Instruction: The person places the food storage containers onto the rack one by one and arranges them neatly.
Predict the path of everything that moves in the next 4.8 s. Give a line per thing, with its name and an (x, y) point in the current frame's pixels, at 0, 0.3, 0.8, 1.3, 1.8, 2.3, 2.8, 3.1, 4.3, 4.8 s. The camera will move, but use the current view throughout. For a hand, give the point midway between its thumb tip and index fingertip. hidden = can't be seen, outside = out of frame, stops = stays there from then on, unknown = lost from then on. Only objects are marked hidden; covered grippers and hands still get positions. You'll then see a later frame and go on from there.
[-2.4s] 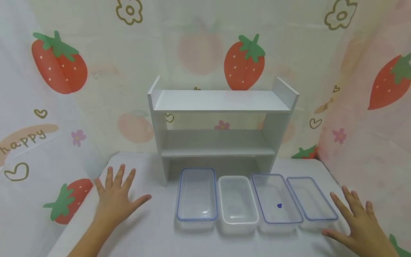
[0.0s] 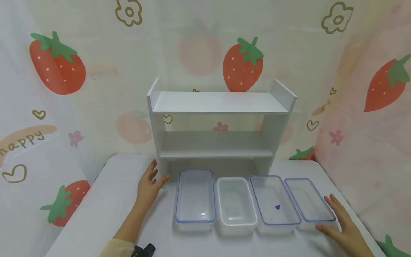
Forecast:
small clear container with blue-rimmed lid: (308, 204) (308, 204) (308, 204) (308, 204) (308, 204) (309, 204) (310, 203) (312, 202) (316, 190) (312, 183)
right hand: (311, 204) (310, 206) (309, 208) (306, 209) (306, 209) (309, 208) (311, 207) (312, 206) (316, 194) (313, 188)

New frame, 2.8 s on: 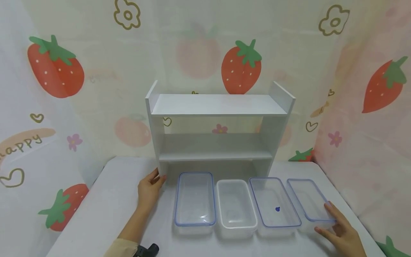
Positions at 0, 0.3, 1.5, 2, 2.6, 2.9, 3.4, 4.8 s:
small clear container with blue-rimmed lid: (310, 205) (312, 204) (316, 192) (312, 185) (300, 177) (294, 172) (282, 162) (260, 131)
right hand: (311, 209) (312, 207) (316, 195) (312, 190) (303, 183) (298, 177) (288, 169) (268, 138)

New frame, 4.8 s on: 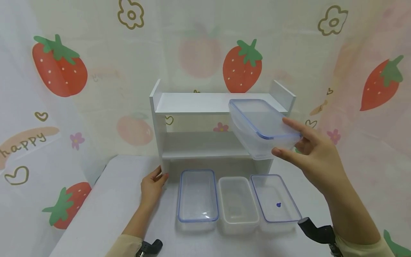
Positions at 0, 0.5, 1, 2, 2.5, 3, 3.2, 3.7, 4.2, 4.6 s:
small clear container with blue-rimmed lid: (262, 128) (253, 118) (238, 107) (214, 97) (203, 92) (196, 91) (193, 91) (187, 91) (182, 92) (180, 93)
right hand: (270, 135) (260, 123) (243, 113) (215, 100) (204, 95) (196, 94) (194, 94) (188, 95) (183, 96) (181, 96)

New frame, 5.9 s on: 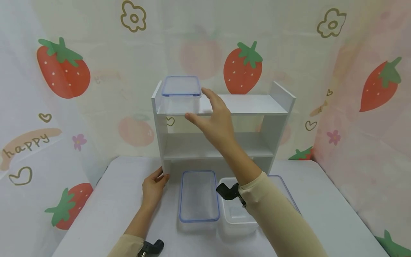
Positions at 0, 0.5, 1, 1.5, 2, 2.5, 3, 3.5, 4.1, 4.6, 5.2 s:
right hand: (192, 104) (201, 113) (226, 130) (248, 150) (264, 167) (274, 182) (277, 190) (277, 195) (276, 202) (275, 206) (274, 208)

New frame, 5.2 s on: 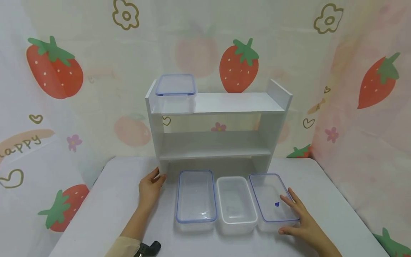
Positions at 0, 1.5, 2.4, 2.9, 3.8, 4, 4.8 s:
large clear container with blue vent on lid: (274, 202) (277, 200) (280, 192) (278, 189) (281, 171) (280, 166) (284, 152)
right hand: (272, 207) (277, 203) (282, 197) (281, 193) (285, 178) (286, 173) (291, 160)

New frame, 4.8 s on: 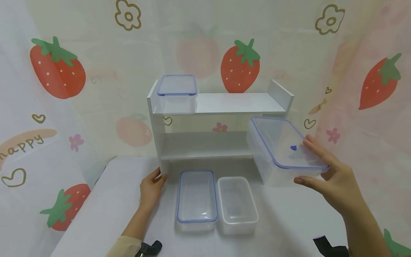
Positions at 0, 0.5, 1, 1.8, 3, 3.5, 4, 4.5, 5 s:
large clear container with blue vent on lid: (285, 152) (286, 141) (288, 127) (279, 109) (266, 94) (262, 92) stops
right hand: (292, 160) (295, 149) (296, 133) (286, 112) (269, 95) (264, 93) stops

